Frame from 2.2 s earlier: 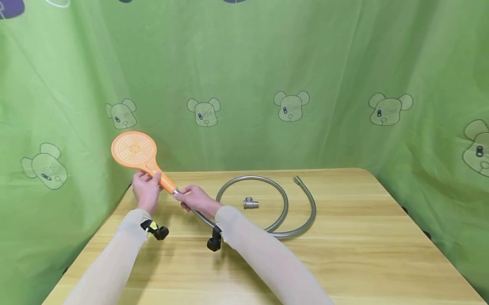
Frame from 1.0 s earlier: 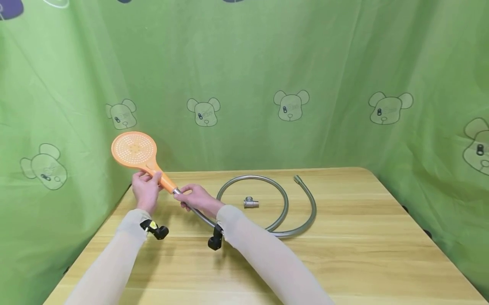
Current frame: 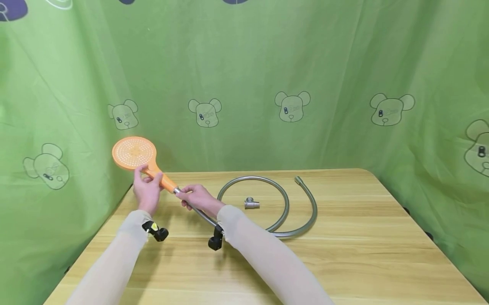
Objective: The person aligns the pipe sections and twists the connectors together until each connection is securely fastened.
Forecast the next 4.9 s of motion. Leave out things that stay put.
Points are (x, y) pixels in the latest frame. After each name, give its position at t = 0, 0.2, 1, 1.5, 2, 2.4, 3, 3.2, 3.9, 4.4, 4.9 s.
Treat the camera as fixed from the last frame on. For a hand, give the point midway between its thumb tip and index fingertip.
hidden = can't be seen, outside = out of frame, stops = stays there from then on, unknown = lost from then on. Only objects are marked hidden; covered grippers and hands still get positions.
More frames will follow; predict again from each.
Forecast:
orange shower head: (141, 158) (140, 157) (141, 155) (140, 156) (142, 157) (145, 159) (148, 165) (149, 167) (152, 172) (155, 176) (156, 179)
flexible metal shower hose: (287, 206) (287, 206) (287, 206) (287, 206) (286, 206) (287, 207) (287, 207) (287, 207) (286, 200) (285, 198) (284, 194)
left hand: (169, 168) (170, 167) (170, 166) (170, 166) (171, 167) (172, 169) (173, 175) (174, 176) (176, 181) (178, 184) (179, 187)
right hand: (191, 196) (190, 197) (191, 195) (190, 195) (192, 195) (200, 190) (220, 188) (226, 188) (245, 187) (253, 187) (258, 188)

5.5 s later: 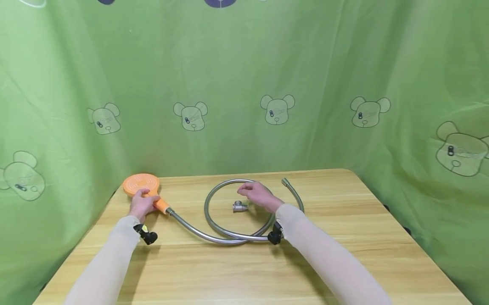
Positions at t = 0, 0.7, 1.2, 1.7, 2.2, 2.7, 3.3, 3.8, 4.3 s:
left hand: (168, 194) (169, 195) (169, 196) (168, 195) (177, 189) (189, 185) (206, 182) (219, 182) (231, 186)
right hand: (250, 190) (255, 189) (260, 189) (264, 188) (271, 185) (278, 182) (287, 182) (295, 180) (303, 181)

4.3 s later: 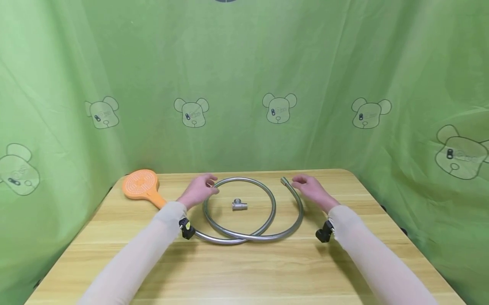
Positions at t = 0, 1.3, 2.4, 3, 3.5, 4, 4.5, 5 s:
left hand: (231, 184) (247, 199) (250, 203) stops
right hand: (303, 180) (308, 185) (304, 191) stops

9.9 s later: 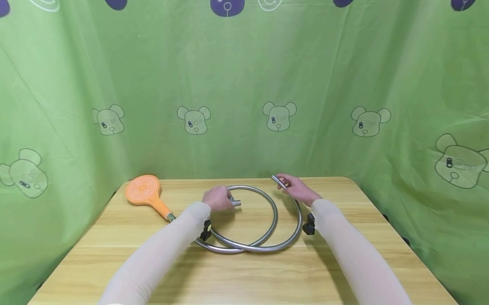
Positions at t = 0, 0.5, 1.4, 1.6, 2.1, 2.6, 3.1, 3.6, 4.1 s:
right hand: (291, 183) (288, 181) (279, 182) (276, 183) (270, 186) (265, 190) (262, 193) stops

